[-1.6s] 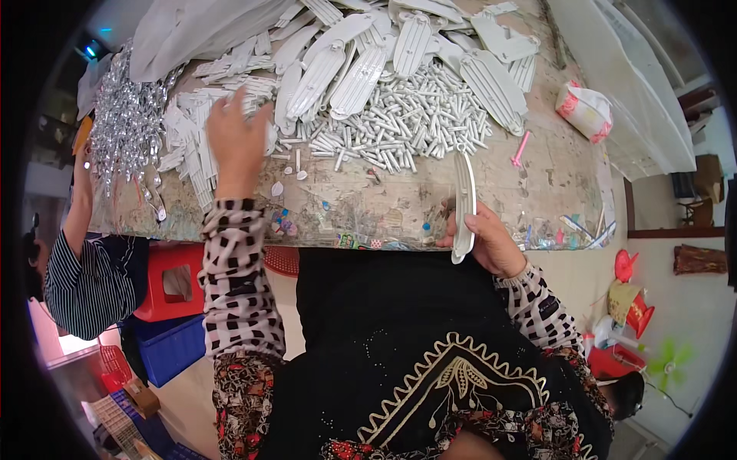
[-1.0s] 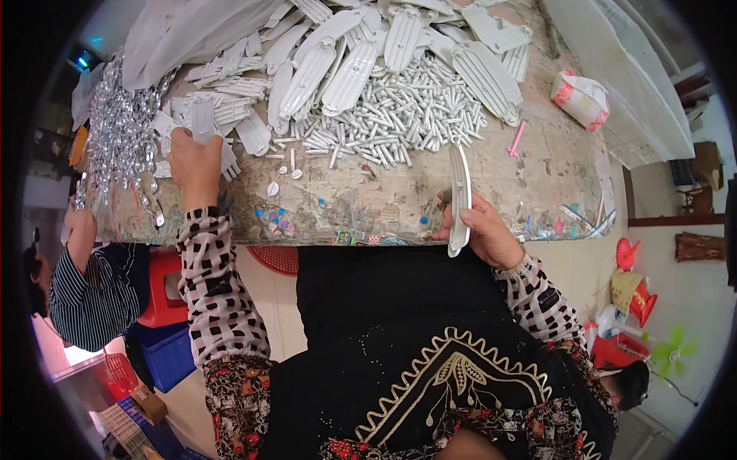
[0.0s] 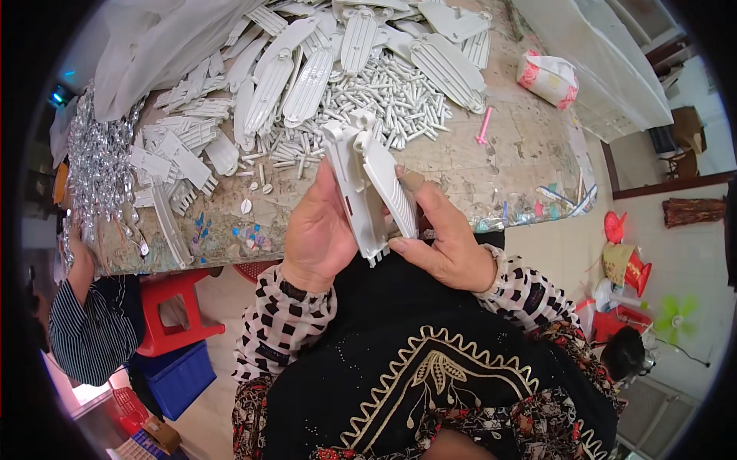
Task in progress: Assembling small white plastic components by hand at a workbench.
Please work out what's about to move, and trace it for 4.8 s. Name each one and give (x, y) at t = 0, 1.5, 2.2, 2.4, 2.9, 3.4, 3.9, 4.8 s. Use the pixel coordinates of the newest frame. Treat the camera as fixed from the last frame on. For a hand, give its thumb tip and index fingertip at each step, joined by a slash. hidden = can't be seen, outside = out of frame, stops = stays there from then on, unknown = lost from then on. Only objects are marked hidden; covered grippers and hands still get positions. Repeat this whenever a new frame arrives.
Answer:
curved white ribbed plastic plate: (388, 184) (377, 203) (418, 221) (403, 212) (377, 199) (379, 197) (378, 196) (380, 201)
white pronged plastic base: (355, 193) (361, 194) (410, 212) (392, 205) (371, 190) (376, 190) stops
left hand: (308, 166)/(355, 137) (372, 187)/(376, 159) (418, 252)/(413, 224) (403, 239)/(398, 223) (369, 220)/(352, 214) (354, 217)/(349, 214) (355, 217)/(347, 208) (357, 218)/(351, 214)
right hand: (394, 245)/(398, 170) (395, 238)/(403, 171) (440, 200)/(437, 183) (429, 167)/(422, 159) (421, 136)/(416, 127) (429, 162)/(426, 150) (400, 165)/(398, 157) (361, 141)/(370, 151)

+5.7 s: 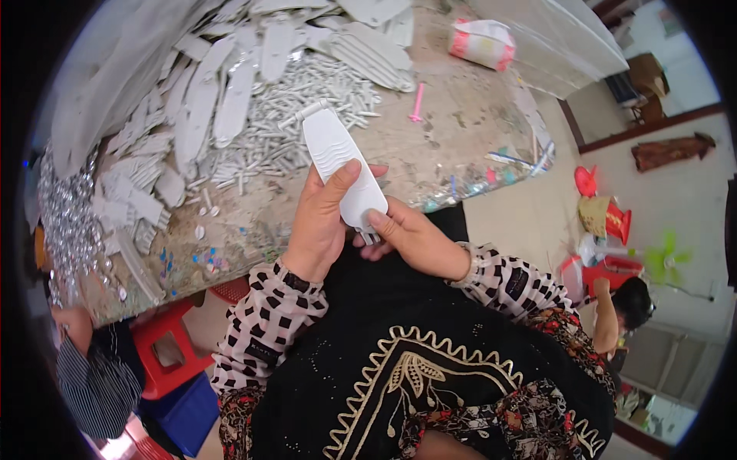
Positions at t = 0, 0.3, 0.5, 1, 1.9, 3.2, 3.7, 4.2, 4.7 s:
curved white ribbed plastic plate: (343, 170) (498, 115) (661, 137) (495, 150) hidden hidden hidden hidden hidden
white pronged plastic base: (346, 178) (497, 122) (657, 144) (498, 154) hidden hidden hidden hidden hidden
curved white ribbed plastic plate: (370, 61) (370, 61) (370, 61) (370, 61) (370, 61) (325, 131) (350, 248) (337, 229) (366, 182)
left hand: (349, 160)/(356, 155) (373, 178)/(385, 177) (357, 179)/(376, 182) (356, 179)/(380, 184) (333, 175)/(367, 177) (329, 168)/(345, 164) (313, 242)/(315, 240) (291, 229)/(294, 224) (149, 195)/(127, 199)
right hand: (369, 214)/(357, 208) (513, 180)/(507, 173) (609, 182)/(596, 169) (507, 187)/(513, 188) outside (330, 149)/(334, 136) (357, 191)/(338, 225) (346, 205)/(330, 224) (383, 164)/(357, 182)

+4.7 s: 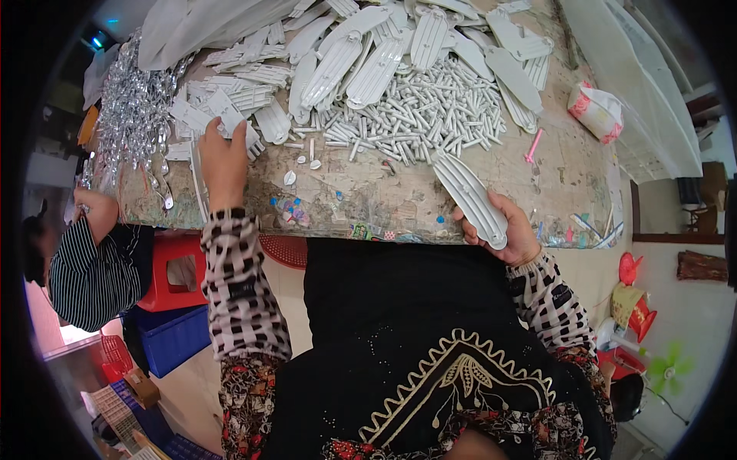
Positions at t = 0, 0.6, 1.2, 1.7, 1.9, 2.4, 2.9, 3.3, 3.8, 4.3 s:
curved white ribbed plastic plate: (470, 198) (467, 205) (436, 213) (482, 197) (458, 192) (445, 203) (437, 198) (463, 231) (450, 231) (401, 197)
white pronged plastic base: (233, 118) (281, 156) (426, 227) (413, 206) (431, 205) (430, 209) (423, 193) (458, 221) (444, 221) (399, 188)
left hand: (242, 123)/(214, 116) (287, 168)/(263, 132) (400, 169)/(437, 179) (386, 167)/(427, 156) (405, 173)/(422, 149) (415, 202)/(411, 153) (429, 202)/(431, 166) (447, 248)/(447, 223) (437, 260)/(429, 237) (379, 214)/(368, 208)
right hand: (492, 188)/(459, 194) (485, 223)/(451, 197) (460, 262)/(430, 199) (475, 237)/(475, 174) (453, 249)/(458, 189) (439, 256)/(442, 196) (421, 255)/(436, 194) (469, 233)/(472, 208) (468, 223)/(466, 207) (433, 161)/(438, 152)

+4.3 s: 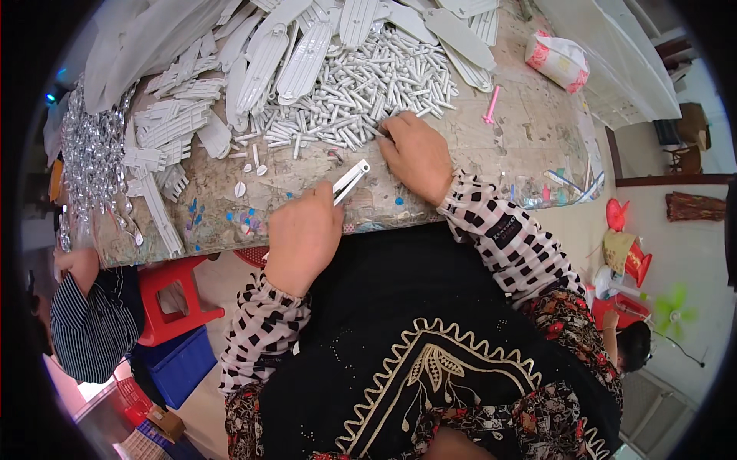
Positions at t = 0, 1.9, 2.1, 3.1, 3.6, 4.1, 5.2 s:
curved white ribbed plastic plate: (350, 186) (343, 189) (338, 175) (553, 171) (587, 146) (515, 150) hidden
white pronged plastic base: (346, 178) (338, 182) (328, 168) (560, 172) (586, 155) (516, 160) hidden
left hand: (335, 208)/(322, 204) (332, 204)/(319, 197) (335, 195)/(321, 189) (398, 163)/(425, 166) (377, 165)/(414, 168) (375, 160)/(414, 168) (388, 173)/(419, 173)
right hand: (384, 140)/(388, 130) (297, 141)/(316, 140) (336, 110)/(342, 108) (585, 210)/(584, 202) (577, 195)/(576, 188) (541, 191)/(511, 186) (471, 51)/(483, 36)

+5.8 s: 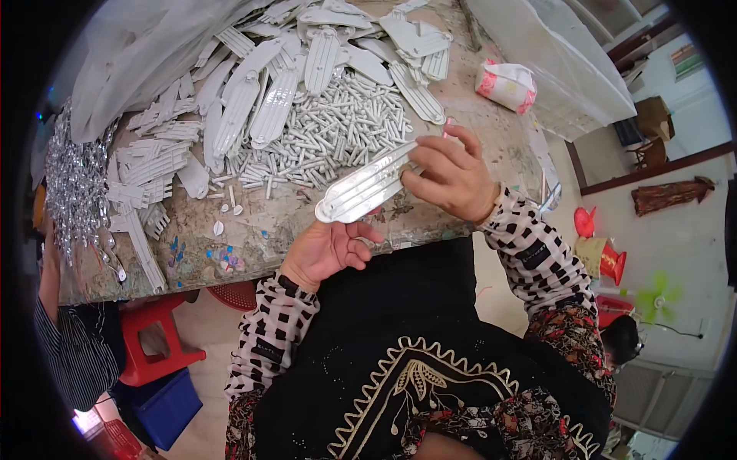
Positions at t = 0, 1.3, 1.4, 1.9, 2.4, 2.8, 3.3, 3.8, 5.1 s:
curved white ribbed plastic plate: (368, 185) (407, 198) (404, 196) (404, 198) (407, 196) (370, 204) (361, 231) (394, 212) (368, 228)
white pronged plastic base: hidden (130, 194) (130, 194) (131, 191) (194, 196) (344, 227) (337, 227) (319, 231) (354, 233)
left hand: (332, 196)/(375, 208) (221, 207)/(221, 199) (204, 203)/(200, 195) (162, 196)/(162, 181) (214, 240)/(220, 221) (337, 279)/(349, 267) (305, 187)/(350, 176) (318, 181)/(326, 174) (341, 223)/(349, 172)
right hand: (423, 173)/(412, 175) (416, 181)/(400, 193) (414, 183)/(397, 193) (413, 186)/(396, 189) (412, 187)/(396, 187) (382, 194)/(346, 201) (374, 249)/(344, 226) (413, 216)/(371, 195) (385, 274)/(368, 216)

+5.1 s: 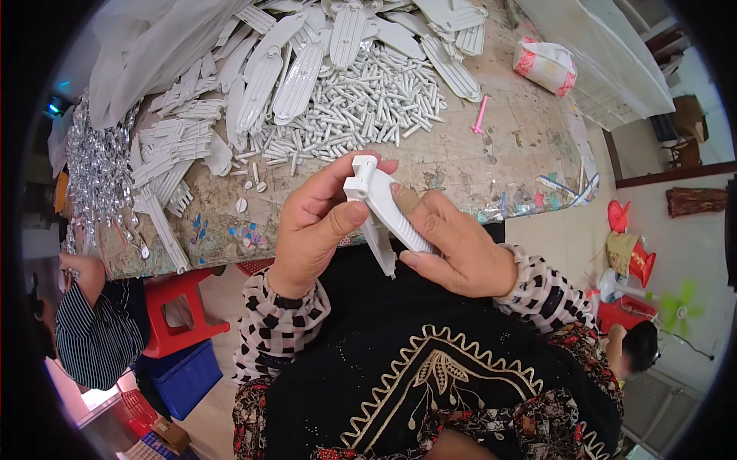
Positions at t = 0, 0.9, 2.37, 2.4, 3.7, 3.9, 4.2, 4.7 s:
curved white ribbed plastic plate: (394, 210) (373, 199) (371, 234) (362, 228) (327, 212) (332, 211) (337, 221) (336, 215)
white pronged plastic base: (372, 221) (358, 195) (361, 223) (353, 220) (319, 204) (323, 203) (328, 214) (327, 208)
left hand: (361, 207)/(374, 150) (381, 196)/(371, 144) (366, 254)/(352, 240) (359, 248)/(344, 239) (317, 229)/(309, 214) (319, 232)/(311, 218) (324, 238)/(317, 225) (324, 235)/(316, 216)
right hand: (410, 260)/(395, 198) (377, 257)/(382, 184) (394, 211)/(391, 193) (390, 198)/(387, 180) (338, 195)/(334, 184) (327, 172)/(327, 163) (295, 179)/(310, 180) (302, 160)/(304, 162)

